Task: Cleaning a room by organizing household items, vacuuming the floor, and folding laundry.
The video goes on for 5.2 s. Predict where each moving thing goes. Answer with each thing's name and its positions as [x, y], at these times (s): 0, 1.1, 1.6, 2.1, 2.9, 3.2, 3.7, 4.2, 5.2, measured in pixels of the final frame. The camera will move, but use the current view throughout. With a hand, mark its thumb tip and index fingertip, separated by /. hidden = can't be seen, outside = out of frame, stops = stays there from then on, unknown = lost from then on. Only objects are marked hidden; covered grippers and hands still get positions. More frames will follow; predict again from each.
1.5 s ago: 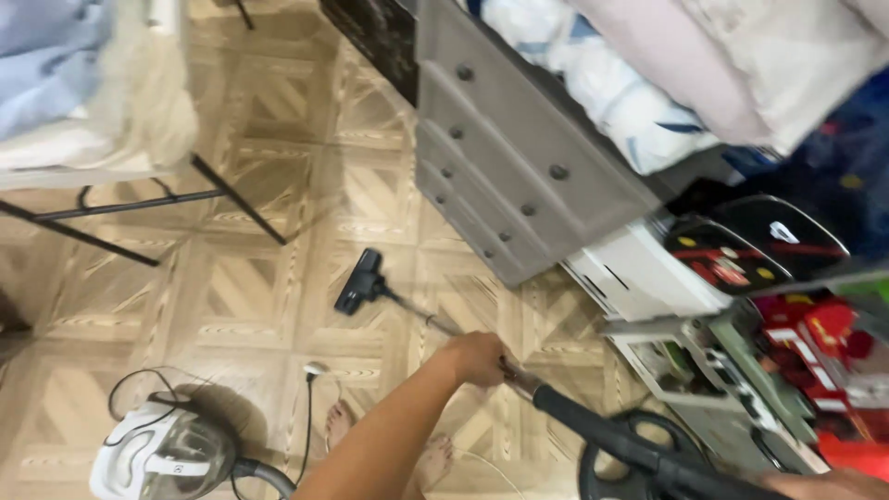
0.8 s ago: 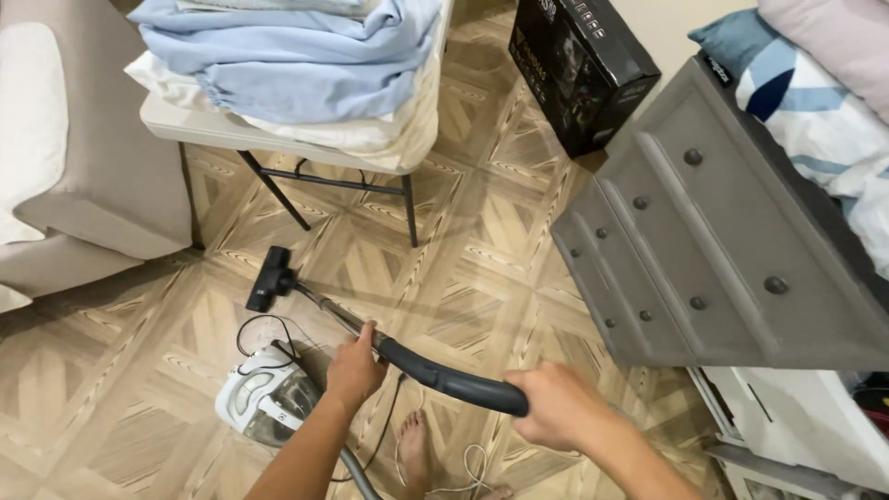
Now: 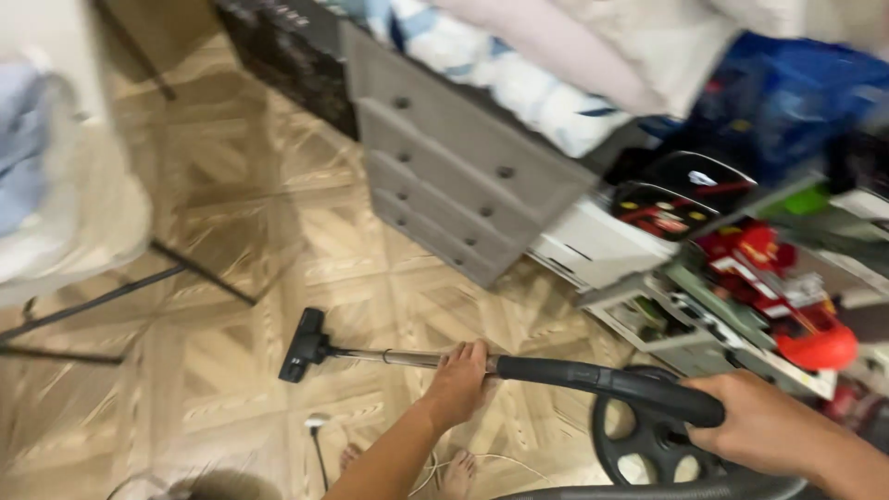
vacuum cleaner wand with black handle and floor head: [489, 365] [579, 341] [464, 295] [387, 261] [201, 373] [234, 348] [266, 349] [211, 253] [184, 124]
left hand: [495, 381]/[486, 356] [564, 361]/[561, 328] [357, 347]/[349, 328] [143, 356]/[141, 342] [170, 414]/[170, 398] [204, 410]/[203, 394] [234, 383]/[238, 363] [73, 291]/[88, 272] outside
right hand: [694, 438]/[674, 414] [788, 393]/[759, 365] [619, 338]/[618, 316] [487, 305]/[498, 290] [233, 403]/[235, 381] [265, 383]/[274, 333] [292, 399]/[306, 355] [237, 290]/[276, 258] [228, 161]/[250, 131]

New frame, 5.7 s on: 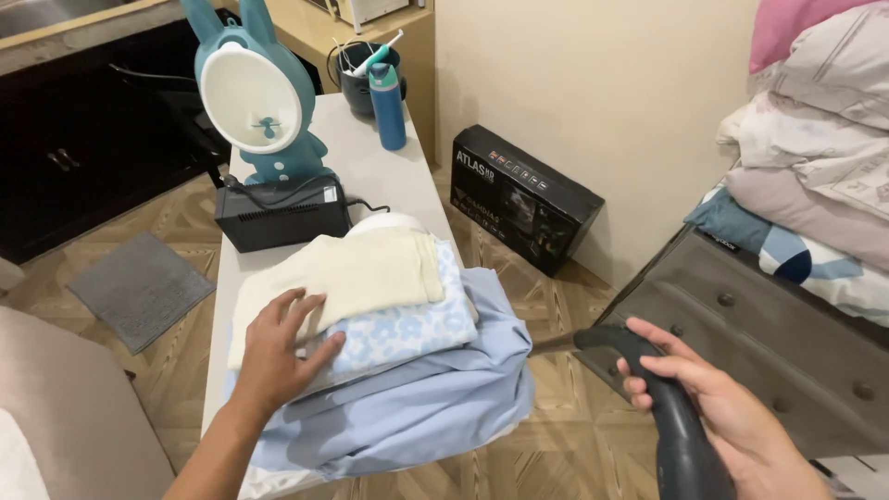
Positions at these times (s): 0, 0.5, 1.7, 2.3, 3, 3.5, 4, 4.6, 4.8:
vacuum cleaner wand with black handle and floor head: [578, 340] [624, 385] outside outside outside outside stops
white folding table: [333, 229] [333, 229] [333, 229] [333, 229] [333, 229] [333, 229] [333, 229] [324, 277] [336, 272]
left hand: [339, 341]/[321, 301] [344, 369]/[335, 311] outside outside outside outside [274, 486]/[325, 435] [334, 438]/[400, 389] [353, 422]/[415, 372]
right hand: [652, 364]/[633, 331] [714, 441]/[714, 400] outside outside outside outside outside outside outside

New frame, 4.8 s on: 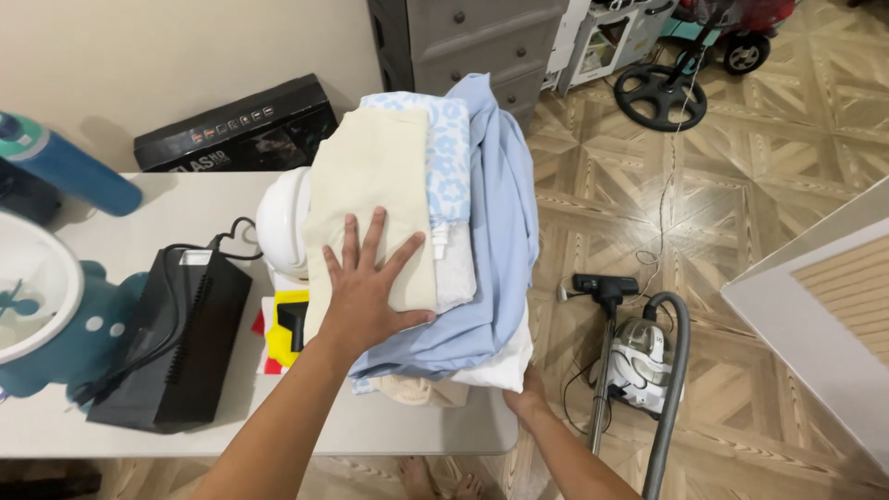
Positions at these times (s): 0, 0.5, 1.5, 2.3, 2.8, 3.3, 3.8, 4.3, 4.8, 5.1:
white folding table: [222, 312] [233, 295] [257, 245] [270, 249] [256, 258] [290, 212] stops
left hand: [433, 327]/[422, 239] [441, 258]/[425, 180] [445, 166]/[417, 98] [457, 144]/[419, 83] [468, 136]/[429, 74] [369, 260]/[327, 245] [188, 429]/[127, 441] outside outside outside
right hand: [501, 368]/[505, 351] [503, 315]/[519, 303] [499, 232]/[499, 225] [502, 213]/[498, 197] [504, 213]/[498, 206] [465, 272]/[461, 260] [264, 350]/[250, 321] [154, 333]/[170, 297] [108, 326]/[145, 286] [147, 330]/[189, 295]

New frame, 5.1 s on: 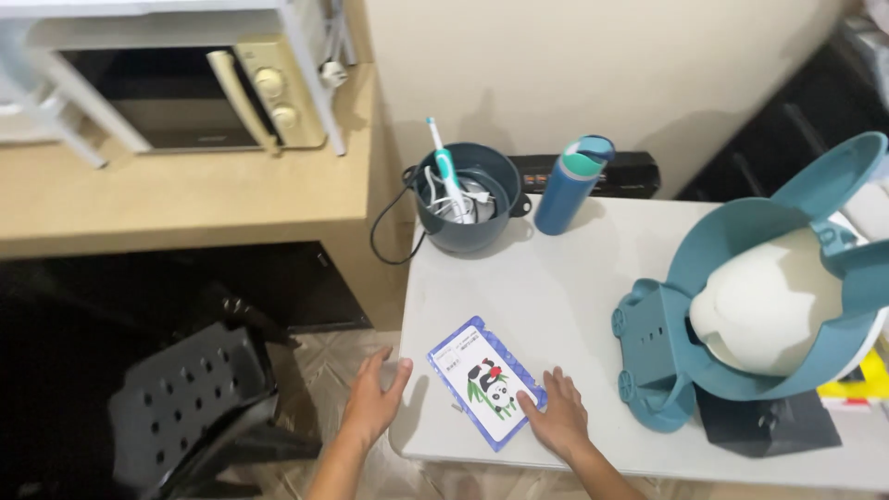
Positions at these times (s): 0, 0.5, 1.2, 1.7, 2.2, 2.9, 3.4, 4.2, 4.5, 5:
white folding table: [708, 333] [677, 348] [640, 365] [638, 371] [625, 356] [602, 327] stops
left hand: [409, 362]/[387, 347] [406, 323]/[387, 321] [392, 311]/[375, 323] [389, 311]/[374, 322] [378, 304]/[359, 315] [428, 394]/[416, 373] outside outside outside outside
right hand: [520, 397]/[548, 374] [494, 396]/[523, 376] [458, 413]/[504, 388] [449, 410]/[498, 393] [431, 404]/[484, 386] [516, 488]/[543, 486] outside outside outside outside

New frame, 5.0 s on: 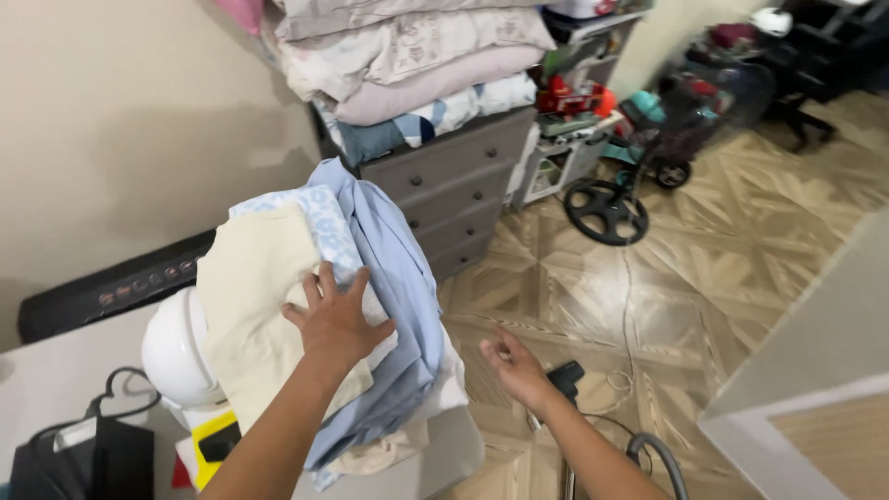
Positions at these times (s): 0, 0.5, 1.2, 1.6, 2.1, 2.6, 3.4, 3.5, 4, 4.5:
white folding table: [139, 417] [139, 417] [190, 402] [190, 390] [197, 371] [213, 349] [215, 330] [215, 330] [215, 330] [234, 332]
stack of folded laundry: [326, 319] [326, 319] [376, 257] [357, 235] [350, 226] [343, 214] [342, 202] [343, 198] [339, 178] [339, 178]
left hand: [393, 326]/[363, 268] [366, 248]/[344, 219] [402, 210]/[353, 182] [377, 187]/[331, 161] [375, 179]/[326, 158] [361, 170]/[314, 149] [356, 164]/[307, 141] [348, 160]/[301, 140] [333, 304]/[313, 299] [230, 479]/[169, 470]
right hand: [483, 345]/[497, 325] [421, 241]/[441, 209] [413, 211]/[411, 180] [389, 187]/[390, 157] [382, 179]/[383, 155] [388, 185]/[390, 164] [408, 205]/[407, 184] [409, 210]/[408, 184] [365, 298]/[352, 256] [314, 413]/[289, 374]

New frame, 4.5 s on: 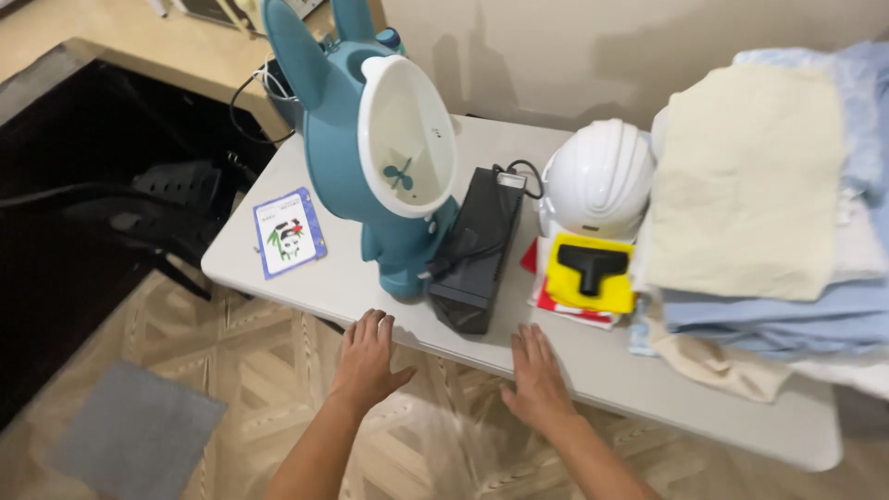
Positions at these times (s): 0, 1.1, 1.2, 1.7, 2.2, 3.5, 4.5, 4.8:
white folding table: [507, 257] [509, 231] [509, 231] [490, 234] [487, 231] [488, 224] [478, 231] [476, 230]
left hand: [413, 368]/[390, 318] [321, 279]/[361, 247] [322, 275]/[363, 243] [313, 288]/[353, 241] [315, 284]/[356, 239] [308, 269]/[348, 235] [333, 304]/[353, 238] [336, 298]/[351, 236]
right hand: [504, 387]/[514, 333] [517, 340]/[518, 292] [512, 347]/[517, 298] [502, 337]/[507, 290] [504, 342]/[509, 288] [502, 340]/[508, 281] [496, 334]/[509, 276] [484, 335]/[508, 278]

